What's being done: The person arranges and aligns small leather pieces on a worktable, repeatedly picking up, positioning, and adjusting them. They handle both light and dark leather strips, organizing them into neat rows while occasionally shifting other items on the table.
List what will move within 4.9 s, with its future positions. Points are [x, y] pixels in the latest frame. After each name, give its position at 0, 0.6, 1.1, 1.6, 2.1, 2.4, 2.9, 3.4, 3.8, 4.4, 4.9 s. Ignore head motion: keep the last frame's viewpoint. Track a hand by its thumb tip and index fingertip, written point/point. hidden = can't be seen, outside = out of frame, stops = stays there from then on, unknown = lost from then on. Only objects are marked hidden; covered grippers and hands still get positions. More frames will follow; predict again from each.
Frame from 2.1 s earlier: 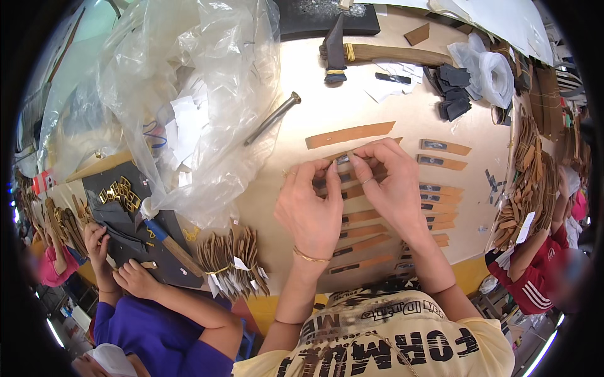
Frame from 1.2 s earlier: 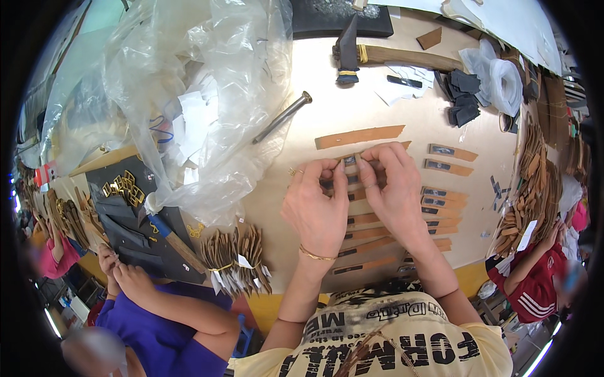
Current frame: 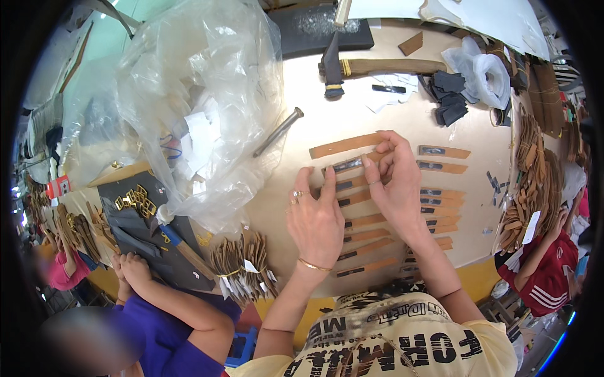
small dark metal plate: hidden hidden hidden hidden hidden [485, 176] [391, 208] [354, 182] [332, 152] [336, 148] [336, 147]
left hand: [325, 197]/[330, 171] [317, 185]/[325, 163] [289, 169]/[289, 153] [303, 195]/[301, 175] [365, 206]/[375, 193] [364, 207]/[371, 193] [384, 217]/[382, 191] [348, 188]/[346, 181] [321, 157]/[316, 155] [327, 153]/[316, 157] [327, 153]/[318, 156]
right hand: [369, 162]/[379, 135] [370, 154]/[376, 150] [499, 198]/[504, 197] [489, 181]/[490, 179] [489, 180]/[492, 179] [491, 176]/[493, 176] [402, 223]/[404, 211] [364, 184]/[366, 177] [345, 153]/[346, 151] [351, 147]/[353, 145] [351, 145]/[354, 144]

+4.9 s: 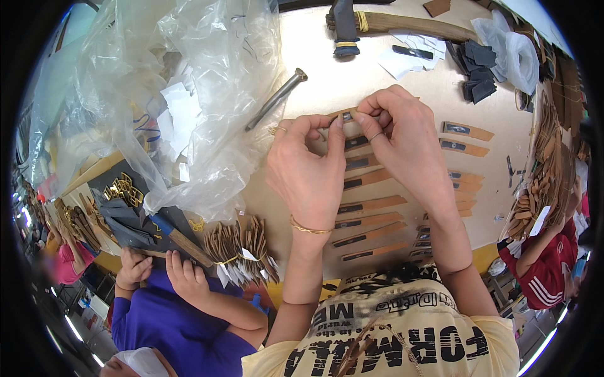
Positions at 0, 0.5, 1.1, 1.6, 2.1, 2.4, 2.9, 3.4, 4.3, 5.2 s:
tan leather strip: [355, 110] [355, 110] [355, 110] [369, 103] [367, 102] [374, 105] [373, 107] [371, 125] [379, 122] [379, 122]
left hand: [336, 123]/[324, 127] [331, 124]/[323, 129] [324, 123]/[315, 121] [326, 147]/[331, 117] [321, 139]/[325, 112] [350, 120]/[350, 107] [349, 116]/[350, 108] [286, 160]/[284, 152] [440, 122]/[440, 114] [432, 117]/[431, 111]
right hand: [364, 116]/[369, 115] [366, 115]/[367, 115] [365, 116]/[366, 113] [349, 133]/[347, 106] [368, 126]/[370, 99] [371, 129]/[371, 103] [365, 137]/[367, 108] [367, 142]/[377, 104] [474, 136]/[470, 125] [447, 142]/[452, 119]

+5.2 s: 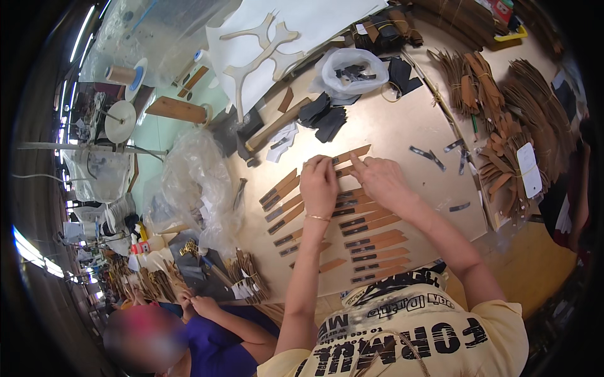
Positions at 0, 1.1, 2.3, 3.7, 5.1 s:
left hand: [328, 165]/[327, 161] [335, 183]/[333, 175] [320, 183]/[320, 181] [278, 200]/[278, 201] [353, 200]/[353, 189]
right hand: [354, 174]/[354, 155] [359, 164]/[371, 176] [356, 168]/[369, 174] [353, 177]/[353, 168] [376, 151]/[382, 176]

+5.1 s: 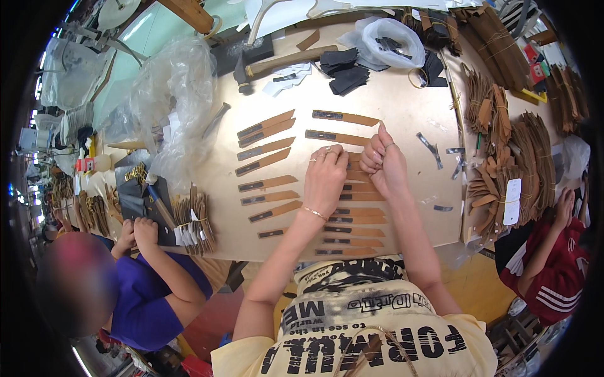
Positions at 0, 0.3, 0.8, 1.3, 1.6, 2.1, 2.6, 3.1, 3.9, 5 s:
left hand: [340, 165]/[345, 154] [340, 164]/[344, 153] [308, 155]/[308, 150] [316, 150]/[316, 146] [273, 152]/[272, 147] [369, 171]/[379, 156] [348, 170]/[350, 162] [344, 171]/[348, 163] [342, 168]/[344, 162] [326, 165]/[327, 161]
right hand: [383, 124]/[383, 151] [384, 124]/[382, 150] [380, 121]/[379, 148] [372, 110]/[373, 141] [370, 110]/[371, 143] [380, 132]/[365, 155] [404, 135]/[403, 170] [379, 126]/[380, 159] [377, 125]/[379, 159] [373, 126]/[375, 158]

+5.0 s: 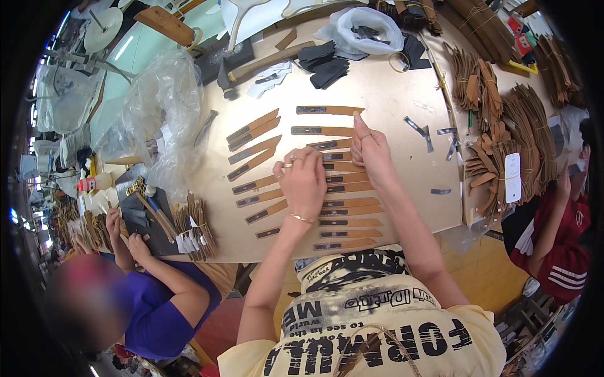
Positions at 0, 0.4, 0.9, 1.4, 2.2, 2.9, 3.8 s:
left hand: [317, 160]/[317, 155] [256, 163]/[253, 158] [381, 183]/[386, 174] [377, 225]/[385, 216] [339, 210]/[341, 200] [273, 203]/[271, 199] [351, 233]/[357, 226]
right hand: [358, 115]/[364, 147] [355, 116]/[360, 149] [389, 140]/[378, 169] [420, 170]/[410, 193] [372, 188]/[376, 207] [354, 199]/[361, 203] [405, 183]/[401, 210]

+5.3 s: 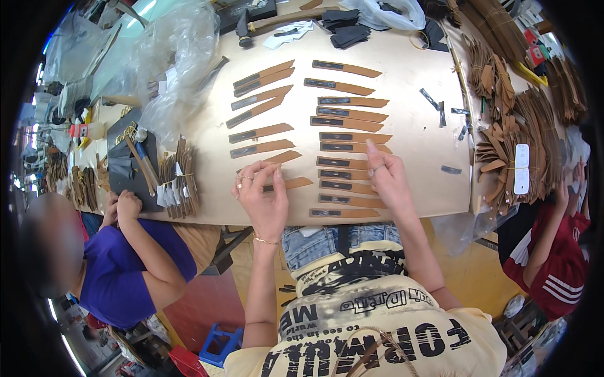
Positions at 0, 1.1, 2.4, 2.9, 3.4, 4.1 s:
left hand: [278, 172]/[278, 167] [342, 187]/[343, 181] [342, 208]/[345, 202] [288, 192]/[285, 185] [344, 206]/[341, 201] [360, 204]/[365, 197]
right hand: [369, 144]/[374, 177] [384, 150]/[370, 182] unknown

